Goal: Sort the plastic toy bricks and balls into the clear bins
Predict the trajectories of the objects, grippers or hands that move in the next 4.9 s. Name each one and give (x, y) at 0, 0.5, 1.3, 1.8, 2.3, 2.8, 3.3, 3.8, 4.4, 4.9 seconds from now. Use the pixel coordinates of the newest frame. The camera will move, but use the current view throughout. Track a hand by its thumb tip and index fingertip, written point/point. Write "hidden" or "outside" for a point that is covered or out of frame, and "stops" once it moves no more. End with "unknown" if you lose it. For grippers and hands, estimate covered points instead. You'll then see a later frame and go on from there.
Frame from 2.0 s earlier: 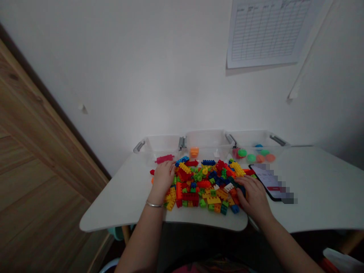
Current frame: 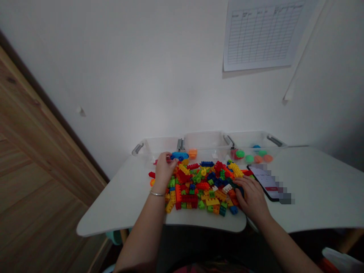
blue toy piece: (180, 156) (160, 139) (169, 163) stops
yellow toy piece: (184, 168) (184, 168) (184, 168) (184, 168) (184, 168) (184, 168) (183, 169) (163, 150) (164, 148) (169, 158)
left hand: (174, 160)/(171, 155) (157, 144)/(152, 142) (162, 148)/(163, 150) (172, 155)/(170, 147) (178, 173)/(186, 166) (177, 169)/(186, 164) (177, 169)/(182, 165) (163, 156)/(156, 148) (162, 151)/(162, 145) (168, 150)/(166, 152)

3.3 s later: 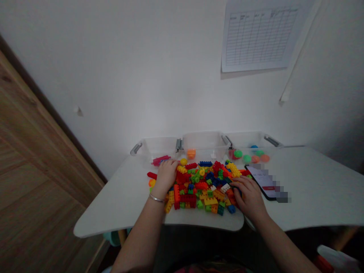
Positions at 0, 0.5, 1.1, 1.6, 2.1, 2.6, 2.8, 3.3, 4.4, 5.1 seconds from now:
yellow toy piece: (181, 169) (162, 150) (163, 148) (167, 158) stops
long red toy piece: (182, 176) (182, 176) (182, 176) (182, 176) (182, 176) (182, 176) (182, 176) (185, 177) (171, 166) (149, 148)
left hand: (175, 169)/(180, 165) (161, 156)/(155, 147) (161, 151)/(161, 145) (166, 150)/(164, 152) (162, 147)/(163, 146) (173, 166)/(175, 164) (177, 179)/(179, 174) (183, 184)/(185, 177) (164, 171)/(164, 165) (148, 148)/(149, 147)

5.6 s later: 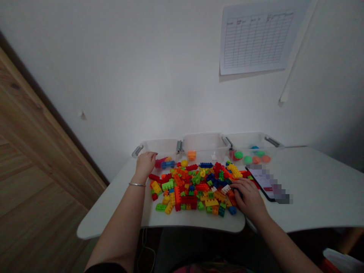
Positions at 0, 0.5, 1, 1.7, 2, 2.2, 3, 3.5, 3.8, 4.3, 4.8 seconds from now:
orange toy piece: (180, 172) (180, 172) hidden hidden hidden hidden (177, 166) (150, 142) (166, 146) (170, 158) (170, 158)
left hand: (155, 155)/(158, 155) (170, 158)/(171, 149) (181, 175)/(185, 168) (180, 174)/(186, 168) (182, 175)/(186, 170) (182, 174)/(188, 170) (175, 169)/(175, 164) (149, 145)/(143, 146) (166, 147)/(163, 145) (169, 150)/(167, 148) (177, 156)/(179, 155)

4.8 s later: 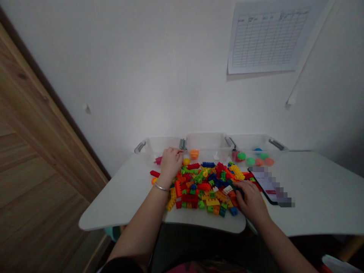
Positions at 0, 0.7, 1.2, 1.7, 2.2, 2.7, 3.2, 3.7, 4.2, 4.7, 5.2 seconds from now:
red studded brick: (193, 166) (194, 166) (193, 165) (165, 143) (160, 149) (165, 155) stops
left hand: (180, 154)/(182, 153) (191, 172)/(191, 166) (189, 168)/(191, 166) (165, 149)/(161, 146) (160, 152)/(162, 150) (163, 151)/(166, 150) (176, 171)/(179, 169) (180, 179)/(180, 173) (175, 177)/(181, 174) (179, 178)/(181, 177) (166, 167)/(167, 163)

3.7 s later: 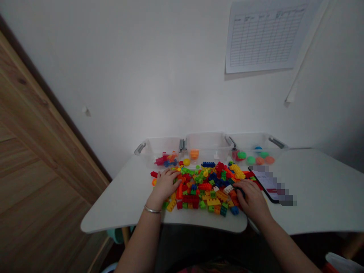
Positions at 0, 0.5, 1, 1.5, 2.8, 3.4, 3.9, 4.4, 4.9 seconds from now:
left hand: (180, 179)/(181, 174) (176, 178)/(181, 174) (179, 178)/(181, 178) (166, 167)/(166, 164) (164, 152)/(168, 148) (164, 173)/(163, 173) (170, 177)/(168, 173) (162, 173)/(164, 171) (159, 177)/(164, 176)

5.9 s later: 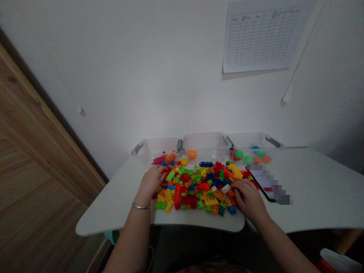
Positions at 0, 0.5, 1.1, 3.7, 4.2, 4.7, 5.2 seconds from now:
flat red toy piece: (163, 175) (163, 149) (164, 150) (162, 158) stops
left hand: (165, 173)/(168, 171) (161, 158)/(160, 152) (164, 152)/(164, 150) (158, 176)/(158, 177) (163, 169)/(164, 168) (196, 191)/(198, 185) (197, 189)/(197, 184)
right hand: (235, 190)/(231, 187) (235, 189)/(231, 188) (235, 190)/(231, 188) (235, 190)/(231, 189) (235, 190)/(230, 188) (236, 186)/(231, 183) (214, 165)/(211, 161)

